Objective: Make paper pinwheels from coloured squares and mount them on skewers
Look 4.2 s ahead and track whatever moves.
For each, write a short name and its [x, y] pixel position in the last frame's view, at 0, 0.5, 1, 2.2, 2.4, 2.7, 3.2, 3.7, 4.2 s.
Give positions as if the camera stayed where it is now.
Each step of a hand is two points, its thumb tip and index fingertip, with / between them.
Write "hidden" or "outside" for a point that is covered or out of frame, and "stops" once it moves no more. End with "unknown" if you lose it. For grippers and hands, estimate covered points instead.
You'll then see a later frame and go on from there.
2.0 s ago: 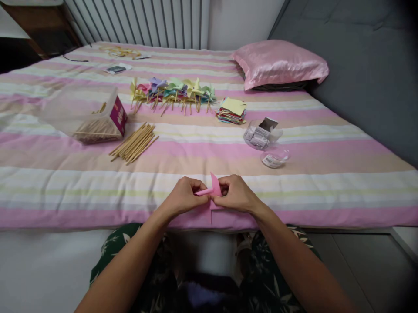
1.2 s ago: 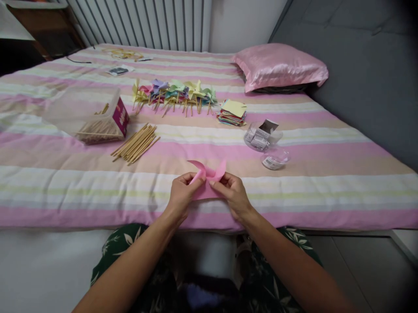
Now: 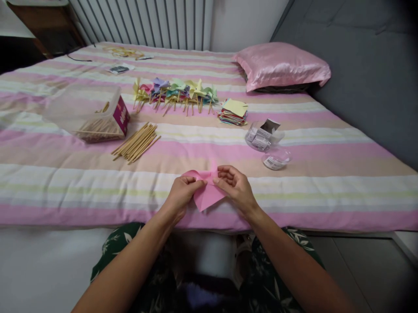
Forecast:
pink paper pinwheel: [206, 187] [193, 177] [199, 179] [206, 176] [206, 176] [202, 177] [198, 176] stops
left hand: [208, 182]/[203, 188] [195, 173]/[192, 176] [202, 177]/[197, 185] [207, 178]/[205, 185] [207, 178]/[204, 184] [203, 177]/[200, 186] [197, 175]/[195, 181] stops
right hand: [215, 180]/[216, 172] [206, 194]/[199, 184] [206, 187]/[206, 187] [210, 182]/[211, 185] [210, 182]/[211, 184] [208, 183]/[211, 185] [262, 157]/[268, 147] [267, 167]/[265, 166] [265, 167]/[268, 167]

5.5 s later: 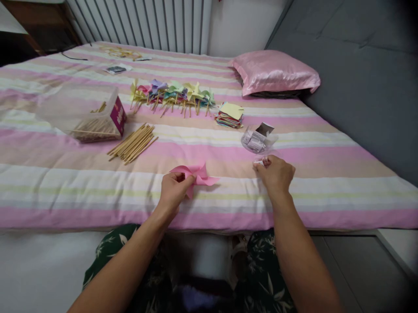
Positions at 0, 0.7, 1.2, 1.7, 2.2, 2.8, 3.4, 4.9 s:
pink paper pinwheel: [195, 177] [196, 177] [196, 178] [197, 177] [197, 177] [198, 177] [198, 177] [205, 174]
metal thumbtack: hidden hidden hidden hidden hidden hidden [229, 176] [206, 181]
left hand: [196, 176]/[192, 184] [196, 176]/[193, 183] [196, 177]/[193, 184] [197, 177]/[194, 184] [197, 177]/[192, 186] [197, 177]/[193, 185] [197, 177]/[193, 185] [207, 179]/[206, 179]
right hand: [258, 163]/[262, 165] [258, 164]/[261, 167] [256, 165]/[259, 165] [260, 164]/[266, 156] [263, 156]/[268, 149] [230, 176]/[222, 166] [232, 176]/[229, 173] [207, 182]/[207, 182]

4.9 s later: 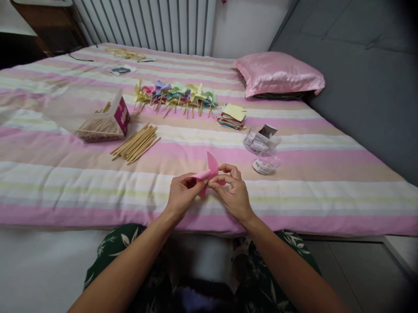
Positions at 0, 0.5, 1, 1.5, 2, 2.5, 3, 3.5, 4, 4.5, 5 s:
pink paper pinwheel: [208, 176] [208, 176] [208, 177] [208, 176] [208, 176] [208, 177] [210, 179] [209, 181] [212, 181] stops
left hand: [209, 180]/[208, 181] [209, 180]/[210, 178] [209, 182]/[210, 183] [211, 182]/[205, 190] [211, 182]/[208, 185] [210, 183]/[207, 187] [210, 184]/[208, 188] [210, 185]/[209, 186] [213, 186]/[209, 191] stops

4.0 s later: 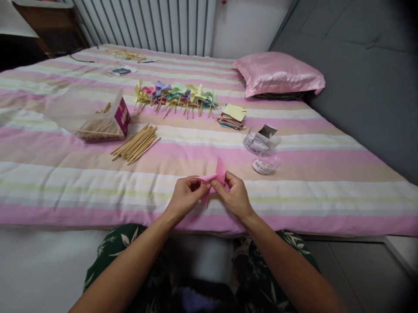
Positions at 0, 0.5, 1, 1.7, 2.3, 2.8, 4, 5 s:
pink paper pinwheel: [212, 181] [211, 184] [212, 184] [213, 183] [217, 180] [216, 182] [227, 185] [227, 182]
left hand: [213, 186]/[208, 192] [213, 187]/[208, 191] [214, 188]/[209, 192] [215, 191]/[212, 188] [162, 151]/[163, 150] unknown
right hand: [212, 181]/[211, 180] [214, 183]/[214, 182] [212, 185]/[213, 186] [212, 185]/[212, 185] [218, 178]/[220, 181] [215, 182]/[215, 182] [227, 181]/[228, 178] [229, 180]/[231, 179]

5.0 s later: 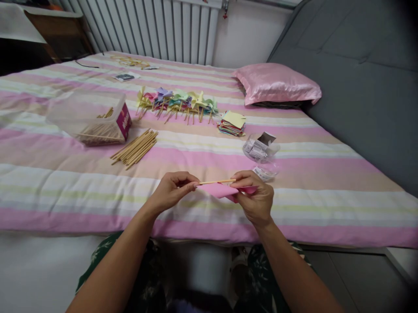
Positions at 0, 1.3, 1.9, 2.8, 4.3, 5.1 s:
pink paper pinwheel: [227, 190] [225, 189] [226, 189] [226, 188] [215, 164] [228, 176]
wooden skewer: [212, 183] [216, 182] [216, 182] [210, 184] [204, 182] [215, 190]
left hand: [200, 184]/[200, 187] [201, 184]/[201, 187] [201, 184]/[201, 186] [200, 186]/[200, 187] [207, 187]/[203, 189] [216, 197]/[211, 200]
right hand: [229, 187]/[232, 187] [229, 188]/[232, 188] [229, 188]/[233, 188] [229, 186]/[237, 184] [223, 180]/[224, 188] [228, 176]/[230, 180]

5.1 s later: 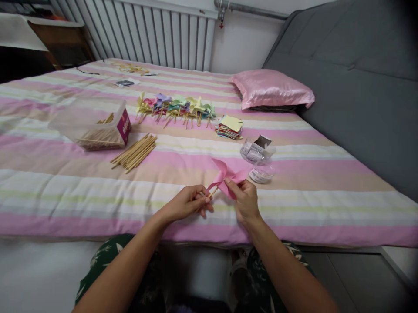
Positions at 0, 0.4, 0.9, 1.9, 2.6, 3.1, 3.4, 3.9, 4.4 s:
pink paper pinwheel: [226, 178] [226, 178] [229, 176] [219, 166] [218, 163] [210, 167] [210, 167] [207, 169] [199, 176]
wooden skewer: [214, 192] [213, 192] [214, 190] [209, 185] [212, 188] [208, 193] [208, 193] [207, 196] [203, 199]
metal thumbtack: hidden hidden hidden [219, 165] [218, 163] [210, 167] [210, 167] [207, 169] [199, 176]
left hand: [215, 199]/[210, 202] [214, 199]/[210, 202] [211, 200]/[210, 201] [210, 196]/[205, 199] [215, 198]/[213, 201] [208, 190]/[203, 192] [206, 187]/[201, 191] [199, 181]/[194, 179] [191, 175]/[189, 172]
right hand: [226, 179]/[228, 182] [225, 180]/[226, 182] [229, 176]/[230, 181] [239, 173]/[235, 169] [213, 187]/[210, 192] [208, 191]/[205, 196] [207, 191]/[204, 196] [206, 194]/[203, 199] [202, 199]/[200, 204]

